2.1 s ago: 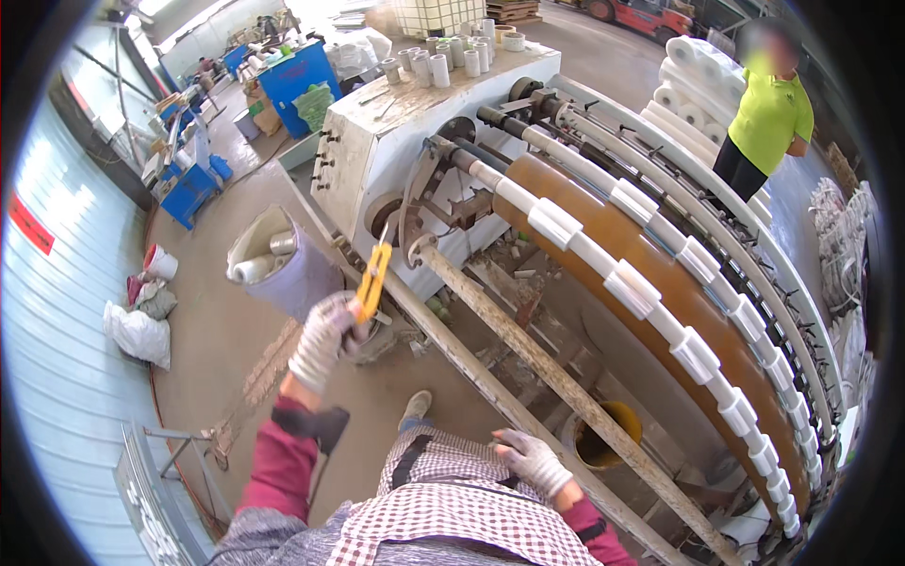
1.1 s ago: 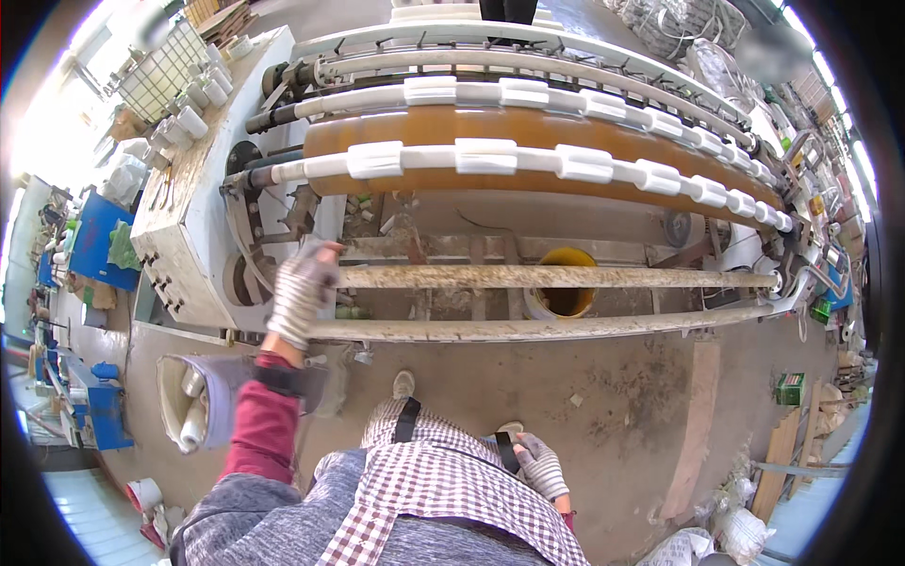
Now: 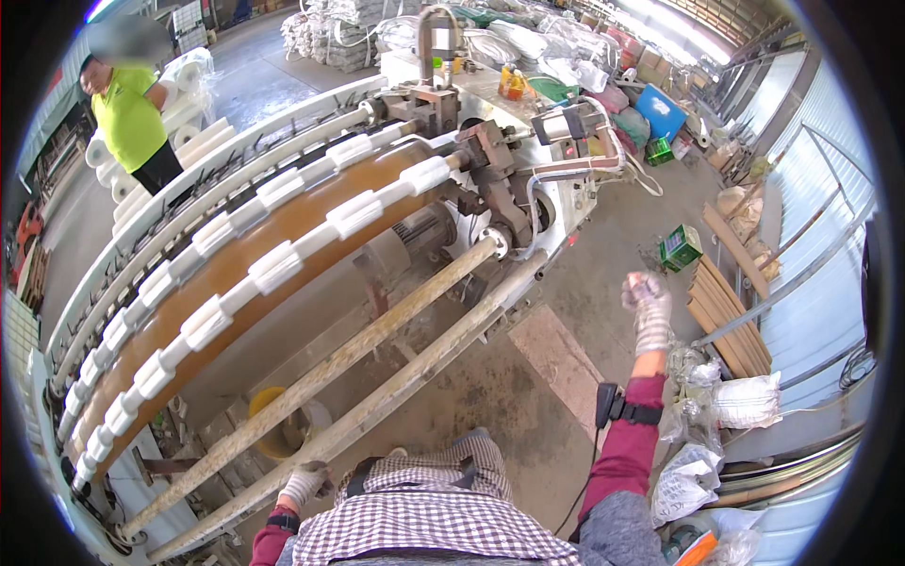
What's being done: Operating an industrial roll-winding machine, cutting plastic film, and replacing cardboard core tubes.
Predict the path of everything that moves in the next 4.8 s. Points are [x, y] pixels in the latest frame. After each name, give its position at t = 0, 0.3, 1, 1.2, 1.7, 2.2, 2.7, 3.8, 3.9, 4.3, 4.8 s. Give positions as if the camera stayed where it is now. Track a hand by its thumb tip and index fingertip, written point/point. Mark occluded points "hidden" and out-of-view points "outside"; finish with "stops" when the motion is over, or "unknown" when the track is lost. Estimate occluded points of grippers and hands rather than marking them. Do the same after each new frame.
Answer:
flat blade with yellow grip: hidden hidden hidden hidden [478, 387] [375, 538] outside outside outside outside outside
left hand: [329, 470]/[329, 468] [375, 490]/[372, 488] [516, 474]/[513, 481] [527, 481]/[526, 487] outside outside outside outside outside outside outside
right hand: [632, 276]/[633, 276] [606, 161]/[606, 162] [531, 146]/[526, 149] [558, 147]/[553, 150] [487, 389]/[488, 388] [381, 534]/[375, 532] outside outside outside outside outside

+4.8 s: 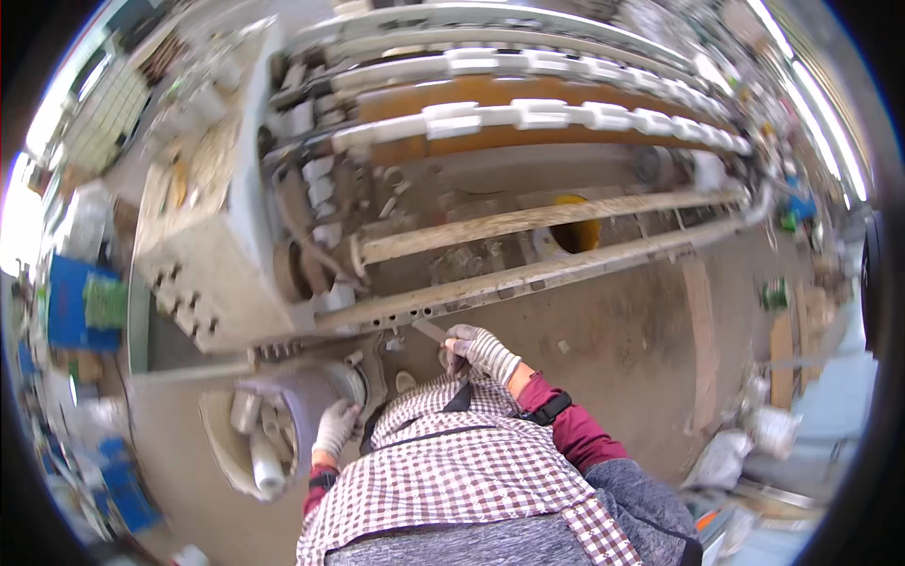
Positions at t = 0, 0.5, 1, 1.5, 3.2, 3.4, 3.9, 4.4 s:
flat blade with yellow grip: [434, 333] [407, 349] [378, 355] hidden [225, 374] [236, 378] [272, 372] hidden
short clear film roll: [243, 412] [243, 412] [245, 392] [234, 416] [198, 400] [148, 377] hidden hidden
film roll with protruding core: [266, 463] [266, 463] [266, 463] [266, 463] [266, 463] [266, 463] [267, 445] [245, 440]
left hand: [355, 405]/[359, 404] [293, 455]/[286, 451] [266, 377]/[241, 373] [209, 422]/[221, 403] [180, 417]/[188, 388] [130, 397]/[138, 365] [275, 446]/[259, 437] [241, 484]/[232, 443]
right hand: [448, 342]/[446, 345] [421, 359]/[418, 357] [380, 379]/[384, 370] [317, 386]/[318, 386] [220, 396]/[222, 371] [230, 398]/[233, 377] [265, 390]/[265, 383] [260, 404]/[263, 404]

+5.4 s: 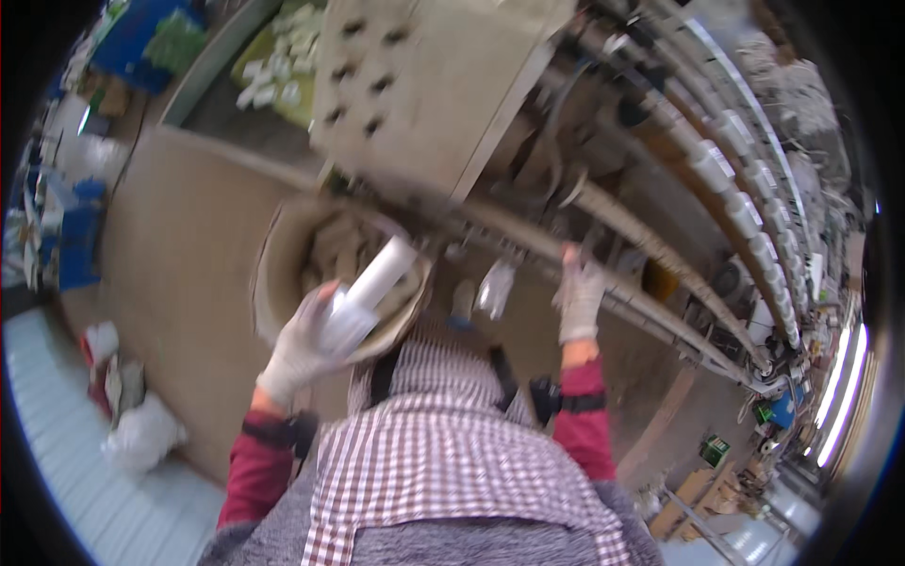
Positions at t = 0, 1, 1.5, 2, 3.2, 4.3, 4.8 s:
flat blade with yellow grip: hidden [584, 294] [572, 270] [691, 293] [766, 299] [798, 250] [798, 186]
left hand: [348, 359]/[339, 288] [328, 53]/[321, 49] [301, 57]/[296, 46] [569, 84]/[574, 57] [688, 175]/[699, 155] [692, 182]/[706, 163] [699, 189]/[711, 165]
right hand: [567, 249]/[562, 259] [582, 302]/[574, 303] [571, 280]/[562, 276] [688, 306]/[680, 297] [763, 314]/[760, 305] [790, 265]/[799, 252] [797, 201]/[806, 186]

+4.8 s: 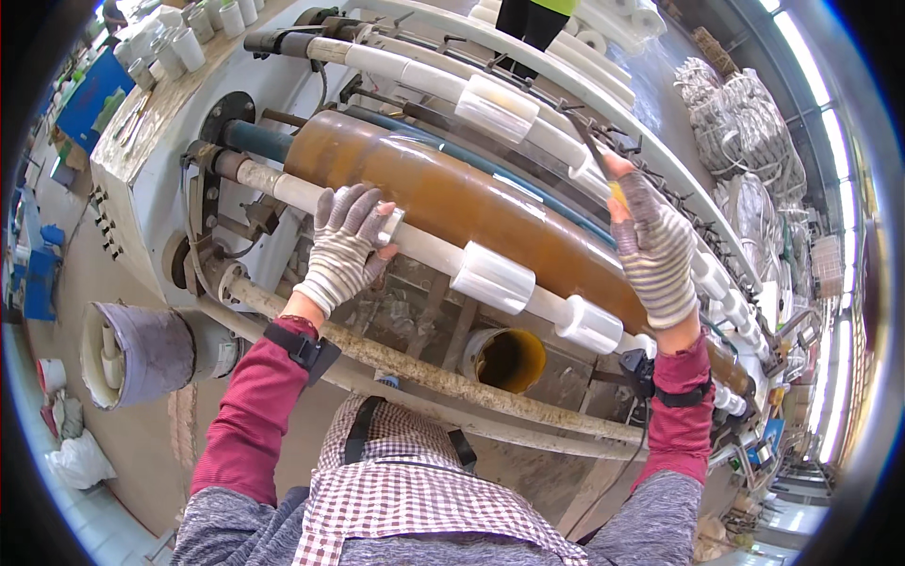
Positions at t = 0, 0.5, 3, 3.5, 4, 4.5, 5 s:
flat blade with yellow grip: [601, 163] [512, 118] hidden hidden hidden [764, 368] [428, 408]
left hand: [389, 246]/[388, 202] [440, 122]/[441, 109] [710, 302]/[709, 294] [742, 339]/[740, 339] [753, 355]/[754, 357] [757, 442]/[764, 426] unknown
right hand: [620, 202]/[620, 151] [566, 170]/[535, 125] [749, 297]/[745, 287] [760, 324]/[758, 314] [773, 339]/[772, 326] [761, 364]/[761, 360] [470, 379]/[465, 374]

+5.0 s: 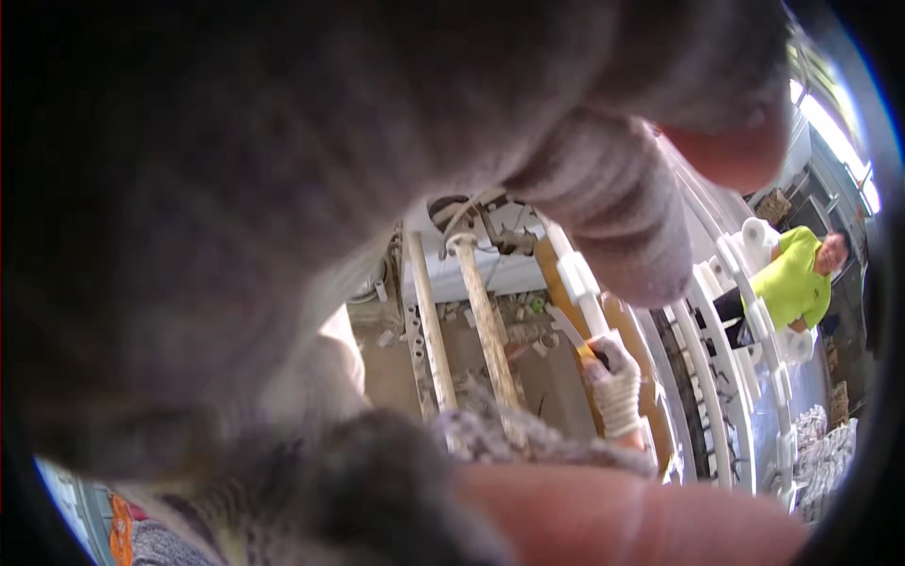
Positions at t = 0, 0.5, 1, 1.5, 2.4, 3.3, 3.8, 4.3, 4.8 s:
flat blade with yellow grip: [573, 334] [544, 139] [524, 126] stops
cardboard core tube: hidden hidden hidden hidden [630, 191] [497, 86] stops
white core tube: hidden hidden hidden hidden [664, 237] [603, 153] [567, 125] [378, 132] [327, 185]
white stretch film roll: hidden hidden hidden hidden [709, 276] [709, 276] [642, 218] [400, 71] [304, 217]
long metal winding shaft: [764, 333] [764, 333] [764, 333] [764, 333] [728, 291] [665, 188] [659, 189] hidden hidden
left hand: [634, 475]/[700, 321] [412, 113]/[412, 111] [437, 134]/[434, 132] [416, 145]/[417, 144] [633, 196]/[650, 202] [503, 88]/[503, 70] [621, 182]/[658, 181] [393, 84]/[406, 68] [301, 173]/[317, 177]
right hand: [591, 357]/[592, 350] [539, 152]/[544, 150] [501, 151]/[515, 138] [495, 152]/[514, 140] [700, 249]/[691, 243] [633, 157]/[627, 154] [598, 140]/[601, 145] [375, 113]/[382, 111] [321, 181]/[321, 188]

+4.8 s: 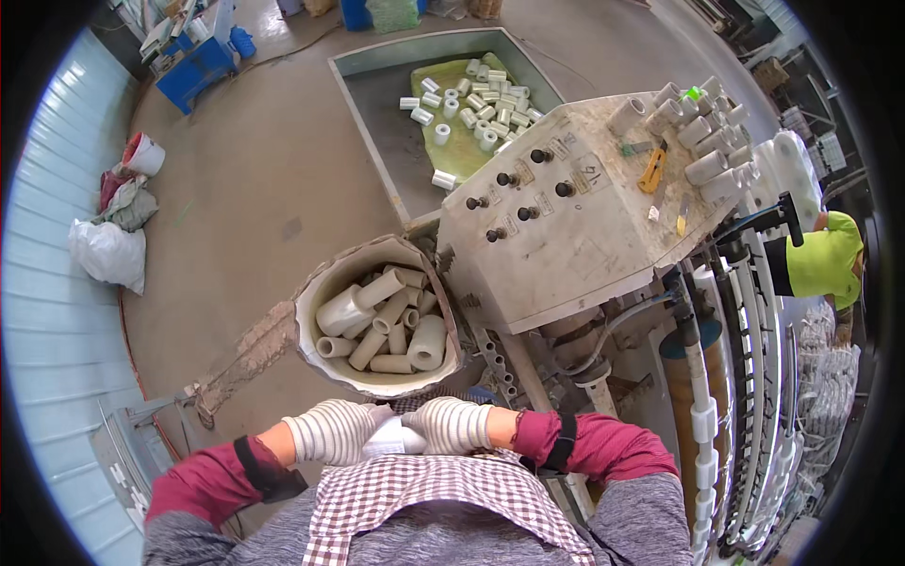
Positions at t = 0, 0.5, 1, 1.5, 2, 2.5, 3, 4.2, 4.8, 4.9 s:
white stretch film roll: [382, 439] [430, 108] hidden hidden hidden hidden hidden hidden hidden hidden
white stretch film roll: [796, 458] [796, 458] [796, 458] [808, 440] [776, 250] [280, 263] [203, 305] hidden hidden hidden
white stretch film roll: hidden hidden [776, 454] [770, 433] [744, 251] [390, 351] [438, 76] hidden hidden hidden
white stretch film roll: hidden hidden [778, 486] [771, 472] [780, 333] [406, 317] [395, 135] hidden hidden hidden
white core tube: hidden hidden hidden [764, 454] [764, 289] [449, 239] [429, 297] hidden hidden hidden
long metal winding shaft: hidden hidden [803, 456] [795, 435] hidden hidden hidden [762, 412] [770, 484] [777, 496]
left hand: [377, 464]/[383, 419] [363, 123]/[381, 114] [766, 402]/[804, 378] [767, 433]/[799, 415] [743, 277]/[766, 248] [370, 355]/[378, 299] [430, 97]/[408, 89] [776, 384]/[787, 376] [754, 314]/[767, 306] [773, 366]/[778, 357]
right hand: [414, 455]/[401, 431] [460, 320]/[480, 282] [752, 520]/[741, 509] [780, 484]/[778, 476] [797, 370]/[795, 346] [441, 259]/[424, 252] [413, 327]/[418, 301] [749, 553]/[744, 551] [763, 537]/[762, 532] [764, 536]/[765, 528]

